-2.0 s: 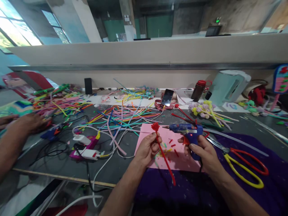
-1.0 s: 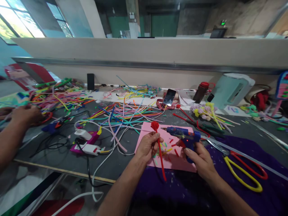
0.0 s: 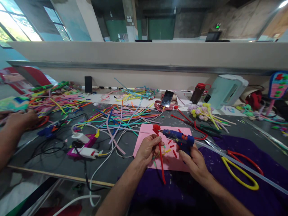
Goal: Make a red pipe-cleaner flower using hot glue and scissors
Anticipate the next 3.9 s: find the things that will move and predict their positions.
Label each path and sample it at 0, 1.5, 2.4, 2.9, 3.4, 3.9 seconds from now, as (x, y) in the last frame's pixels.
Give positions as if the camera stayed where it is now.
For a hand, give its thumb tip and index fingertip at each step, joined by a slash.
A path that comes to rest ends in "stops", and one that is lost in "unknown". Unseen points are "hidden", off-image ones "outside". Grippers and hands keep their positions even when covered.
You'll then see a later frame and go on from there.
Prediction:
red pipe-cleaner flower: (157, 130) (156, 129) (159, 130) (161, 130) (161, 132) (164, 132)
blue hot glue gun: (181, 140) (186, 134) (170, 132) stops
left hand: (161, 137)/(160, 142) (160, 136)/(160, 142) (163, 138)/(162, 141) (165, 138)/(163, 142) (165, 139)/(164, 143) (167, 141)/(167, 146)
right hand: (182, 152)/(178, 146) (186, 144)/(183, 139) (176, 151)/(179, 150) (177, 150)/(177, 152) (173, 140)/(172, 139) (172, 139)/(172, 138)

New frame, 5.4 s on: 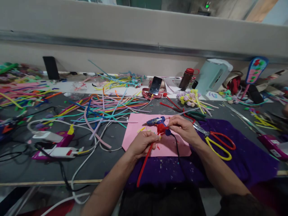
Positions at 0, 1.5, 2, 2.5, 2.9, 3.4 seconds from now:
red pipe-cleaner flower: (161, 130) (163, 138) (163, 137) (161, 128) (157, 123) (153, 121)
left hand: (160, 137)/(158, 143) (161, 143)/(162, 147) (161, 142)/(161, 147) (158, 134)/(160, 141) (153, 131)/(157, 135) (149, 127)/(154, 132)
right hand: (171, 128)/(169, 128) (169, 136)/(168, 138) (169, 136)/(168, 139) (181, 120)/(179, 118) (173, 125)/(177, 128) (168, 130)/(169, 132)

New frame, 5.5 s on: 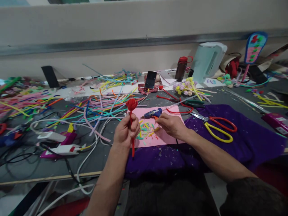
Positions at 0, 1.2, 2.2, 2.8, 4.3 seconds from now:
red pipe-cleaner flower: (131, 106) (150, 115) (157, 112) (160, 108) (142, 108)
left hand: (131, 114)/(134, 118) (149, 122)/(154, 129) (159, 125)/(157, 126) (162, 117)/(162, 112) (144, 117)/(146, 117)

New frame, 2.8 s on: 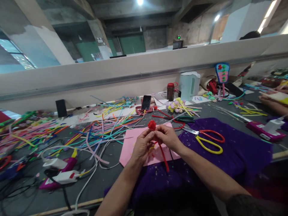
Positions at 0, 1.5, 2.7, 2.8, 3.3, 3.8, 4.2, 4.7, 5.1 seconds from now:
red pipe-cleaner flower: (152, 127) (136, 128) (140, 127) (144, 126) (148, 124) (148, 127) (152, 122) stops
left hand: (154, 134)/(154, 130) (138, 135)/(140, 136) (143, 133)/(143, 134) (147, 133)/(147, 134) (151, 133)/(152, 130) (150, 135)/(152, 139) (152, 134)/(153, 137) (148, 134)/(150, 139) (150, 136)/(152, 137)
right hand: (155, 133)/(155, 134) (151, 144)/(150, 145) (150, 145)/(149, 146) (149, 144)/(149, 144) (152, 135)/(153, 138) (153, 134)/(155, 138) (157, 128)/(156, 131) (157, 128)/(156, 132) (156, 129)/(154, 134)

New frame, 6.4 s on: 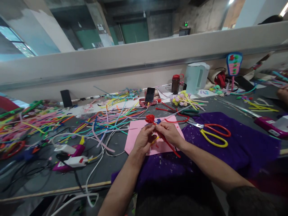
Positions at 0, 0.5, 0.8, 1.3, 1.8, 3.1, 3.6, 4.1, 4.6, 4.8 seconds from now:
red pipe-cleaner flower: (151, 120) (155, 120) (162, 125) (162, 125) (163, 126) (162, 126) (163, 128) (165, 129) (165, 129) (161, 127)
left hand: (155, 127)/(154, 126) (153, 127)/(152, 132) (157, 130)/(156, 133) (159, 131)/(158, 133) (159, 132)/(159, 133) (161, 132)/(159, 133) (158, 131)/(157, 140) (160, 134)/(158, 141) (162, 134)/(160, 139) (161, 133)/(159, 136)
right hand: (157, 127)/(158, 134) (161, 126)/(158, 121) (163, 132)/(158, 118) (162, 130)/(159, 123) (160, 129)/(159, 126) (161, 126)/(157, 122) (165, 134)/(158, 122) (164, 138)/(160, 131) (163, 136)/(160, 130) (164, 134)/(158, 121)

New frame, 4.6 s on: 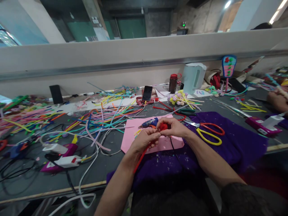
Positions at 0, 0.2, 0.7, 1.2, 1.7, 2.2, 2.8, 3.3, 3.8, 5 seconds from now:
red pipe-cleaner flower: (163, 127) (160, 126) (153, 119) (152, 117) (154, 119) (155, 119) (155, 122) (153, 131) (155, 131) hidden
left hand: (160, 133)/(158, 138) (159, 132)/(157, 135) (151, 125)/(154, 128) (150, 124)/(154, 126) (153, 126)/(154, 131) (153, 126)/(154, 132) (155, 129)/(154, 123) (157, 134)/(155, 123) (153, 128)/(152, 126) (154, 127)/(152, 126)
right hand: (161, 135)/(158, 129) (162, 133)/(156, 120) (163, 119)/(160, 119) (156, 124)/(154, 125) (156, 124)/(157, 129) (155, 124)/(156, 128) (158, 126)/(160, 130) (158, 136)/(158, 138) (158, 126)/(160, 139) (154, 134)/(154, 135)

